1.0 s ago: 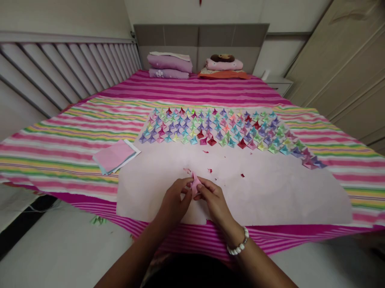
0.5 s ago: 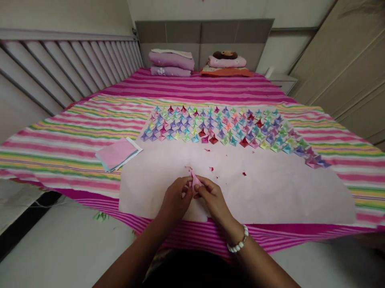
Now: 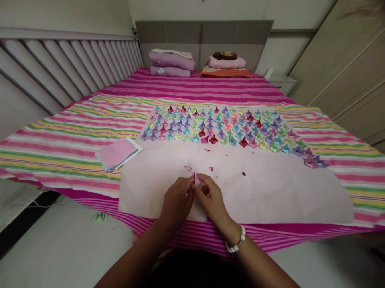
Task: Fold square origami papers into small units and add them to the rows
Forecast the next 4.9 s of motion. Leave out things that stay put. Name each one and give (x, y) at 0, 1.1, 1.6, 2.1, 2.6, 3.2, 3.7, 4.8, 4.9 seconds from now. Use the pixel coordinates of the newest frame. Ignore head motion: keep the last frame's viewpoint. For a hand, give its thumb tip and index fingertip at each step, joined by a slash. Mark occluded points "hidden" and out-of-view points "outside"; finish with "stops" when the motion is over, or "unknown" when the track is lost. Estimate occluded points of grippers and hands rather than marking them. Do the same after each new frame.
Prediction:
left hand: (190, 188)/(194, 180) (190, 184)/(191, 174) (191, 182)/(192, 171) (193, 182)/(195, 174) (192, 181)/(196, 172) (194, 182)/(195, 171) (194, 185)/(192, 176) (194, 185)/(193, 180) (194, 185)/(193, 179)
right hand: (193, 185)/(193, 176) (194, 184)/(196, 190) (194, 185)/(196, 193) (194, 183)/(196, 189) (196, 180)/(198, 188) (198, 186)/(196, 191) (199, 183)/(202, 184) (199, 182)/(197, 182) (198, 183)/(196, 182)

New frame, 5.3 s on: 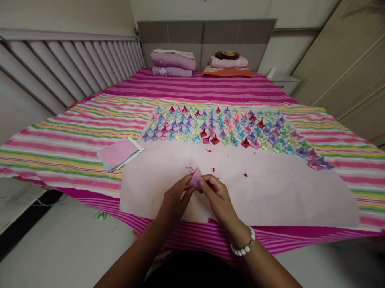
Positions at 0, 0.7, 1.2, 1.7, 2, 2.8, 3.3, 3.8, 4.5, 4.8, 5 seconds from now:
pink origami paper: (196, 179) (196, 182) (194, 180) (192, 178) (191, 177) (192, 182) (192, 182) (191, 181) (195, 185) (195, 187) (194, 188)
left hand: (194, 188)/(193, 175) (191, 190)/(193, 177) (194, 188)/(191, 174) (195, 189)/(196, 176) (192, 184)/(195, 177) (189, 188)/(196, 180) (187, 190)/(191, 175) (187, 187)/(191, 176) (193, 190)/(196, 182) (197, 194)/(199, 187) (199, 196)/(201, 187)
right hand: (199, 181)/(197, 183) (195, 185)/(194, 188) (194, 189)/(188, 178) (195, 202)/(184, 180) (195, 202)/(182, 188) (196, 196)/(187, 188) (192, 201)/(185, 188) (191, 203)/(184, 187) (197, 189)/(199, 180) (203, 185)/(201, 184) (202, 185)/(201, 183)

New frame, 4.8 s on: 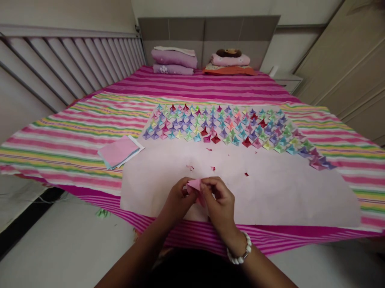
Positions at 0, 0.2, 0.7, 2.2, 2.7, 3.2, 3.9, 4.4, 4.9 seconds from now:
pink origami paper: (196, 186) (194, 187) (190, 186) (197, 192) (198, 194) (200, 196) (200, 180) stops
left hand: (197, 192)/(199, 186) (199, 195)/(201, 186) (196, 193)/(195, 179) (200, 202)/(199, 200) (196, 195)/(197, 195) (197, 191)/(200, 200) (194, 188)/(190, 182) (190, 187)/(192, 187) (192, 189)/(193, 192)
right hand: (204, 184)/(202, 183) (202, 184)/(201, 182) (195, 190)/(192, 187) (202, 187)/(194, 181) (201, 205)/(199, 204) (201, 204)/(197, 207) (200, 181)/(199, 189) stops

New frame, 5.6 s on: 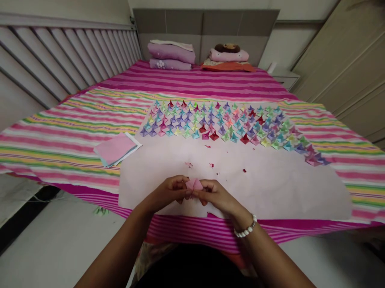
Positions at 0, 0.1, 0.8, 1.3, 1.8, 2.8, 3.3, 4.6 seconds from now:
pink origami paper: (194, 185) (194, 184) (192, 179) (189, 184) (183, 176) (180, 172) (182, 174) (190, 179)
left hand: (193, 192)/(193, 188) (194, 192)/(191, 192) (193, 182)/(190, 187) (193, 192)/(192, 196) (186, 179)/(188, 181) (188, 180)/(189, 178) (190, 180)/(190, 182) (190, 176)/(186, 171)
right hand: (192, 193)/(193, 197) (193, 192)/(194, 197) (193, 182)/(194, 182) (190, 182)/(192, 184) (193, 188)/(192, 185) (196, 183)/(196, 176) (193, 183)/(191, 180) (194, 183)/(195, 188)

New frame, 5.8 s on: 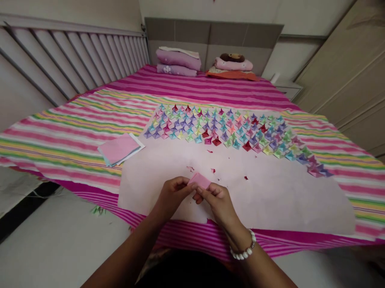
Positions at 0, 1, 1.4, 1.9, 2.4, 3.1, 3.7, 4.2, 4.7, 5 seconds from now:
pink origami paper: (199, 182) (198, 181) (198, 182) (198, 187) (198, 191) (195, 190) (195, 184) (196, 179) (202, 194) (199, 188)
left hand: (199, 186)/(196, 188) (197, 179)/(196, 180) (195, 184)/(188, 180) (196, 188)/(193, 187) (196, 191)/(198, 189) (196, 192)/(194, 192) (194, 185)/(192, 191) (197, 183)/(197, 184) (196, 197)/(195, 202) (198, 193)/(200, 197)
right hand: (197, 187)/(197, 196) (194, 188)/(198, 199) (203, 188)/(205, 175) (201, 193)/(202, 185) (202, 190)/(201, 188) (202, 189)/(200, 184) (195, 187)/(198, 193) (200, 183)/(200, 188) (205, 195)/(198, 179) (202, 189)/(203, 191)

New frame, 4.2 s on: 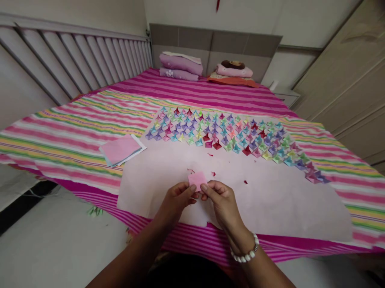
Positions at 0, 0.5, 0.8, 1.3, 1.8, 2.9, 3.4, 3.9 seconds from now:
pink origami paper: (197, 182) (203, 197) (200, 190) (197, 187) (196, 193) (197, 191) (193, 191) (194, 186)
left hand: (198, 185)/(198, 187) (197, 199)/(195, 204) (199, 196)/(200, 200) (193, 188)/(196, 183) (193, 190)/(195, 187) (197, 193)/(195, 187) (189, 181)/(192, 190) (196, 188)/(194, 190)
right hand: (201, 185)/(200, 191) (206, 197)/(199, 182) (203, 191)/(204, 193) (199, 190)/(203, 190) (198, 191)/(199, 186) (197, 191)/(200, 198) (198, 188)/(196, 194) (202, 185)/(202, 191)

